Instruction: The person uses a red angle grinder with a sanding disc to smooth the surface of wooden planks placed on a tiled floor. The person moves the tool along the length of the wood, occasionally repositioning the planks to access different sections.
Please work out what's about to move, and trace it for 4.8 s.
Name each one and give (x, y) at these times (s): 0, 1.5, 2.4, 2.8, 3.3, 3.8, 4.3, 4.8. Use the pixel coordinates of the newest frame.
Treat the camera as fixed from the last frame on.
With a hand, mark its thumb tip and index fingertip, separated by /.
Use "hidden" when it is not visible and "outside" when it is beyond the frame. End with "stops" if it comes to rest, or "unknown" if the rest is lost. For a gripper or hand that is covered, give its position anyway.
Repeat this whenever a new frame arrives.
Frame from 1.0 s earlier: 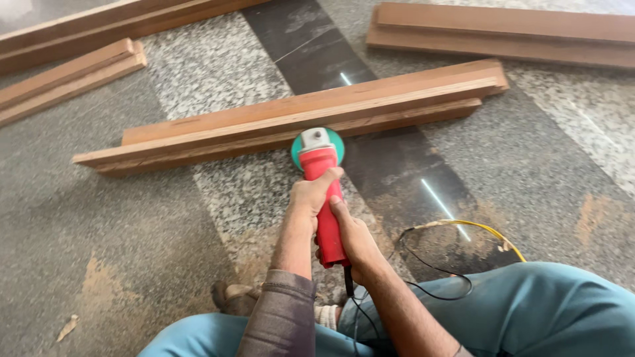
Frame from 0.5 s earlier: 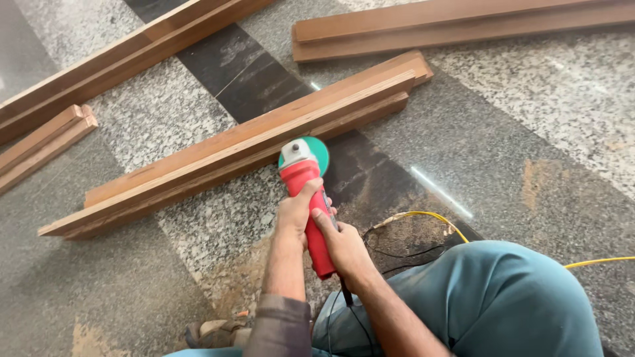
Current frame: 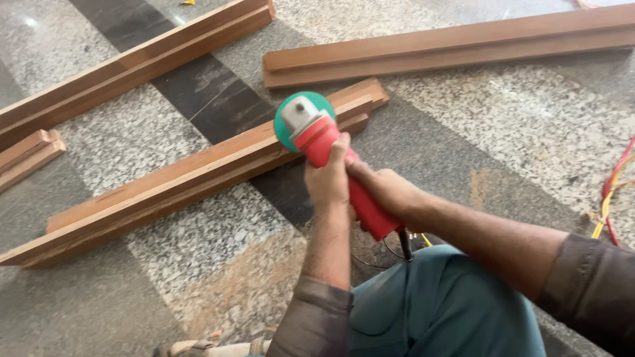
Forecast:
red angle grinder with green sanding disc: (337, 164) (392, 164) (384, 164) (390, 165) (355, 175) (397, 164) (348, 180) (332, 186)
left hand: (339, 140)/(333, 139) (396, 142)/(397, 149) (387, 141)/(391, 150) (393, 142)/(393, 150) (356, 154)/(358, 157) (400, 137)/(401, 143) (348, 157)/(352, 161) (330, 164)/(338, 170)
right hand: (353, 161)/(352, 204) (404, 168)/(398, 200) (399, 165)/(395, 198) (403, 163)/(398, 200) (372, 176)/(371, 209) (410, 162)/(402, 198) (364, 174)/(365, 211) (348, 183)/(352, 218)

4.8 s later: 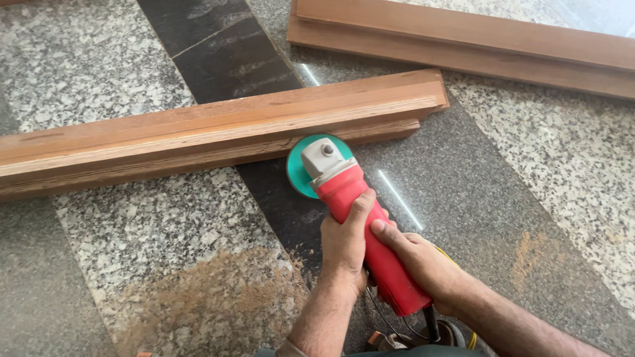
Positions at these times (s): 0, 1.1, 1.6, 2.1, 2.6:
red angle grinder with green sanding disc: (359, 218) (392, 216) (342, 218) (356, 219) (343, 221)
left hand: (368, 193)/(371, 198) (402, 191)/(401, 191) (349, 195)/(354, 197) (363, 198)/(365, 200) (349, 197)/(353, 199)
right hand: (383, 222)/(372, 262) (412, 216)/(397, 256) (369, 221)/(361, 260) (375, 219)/(366, 261) (360, 221)/(351, 263)

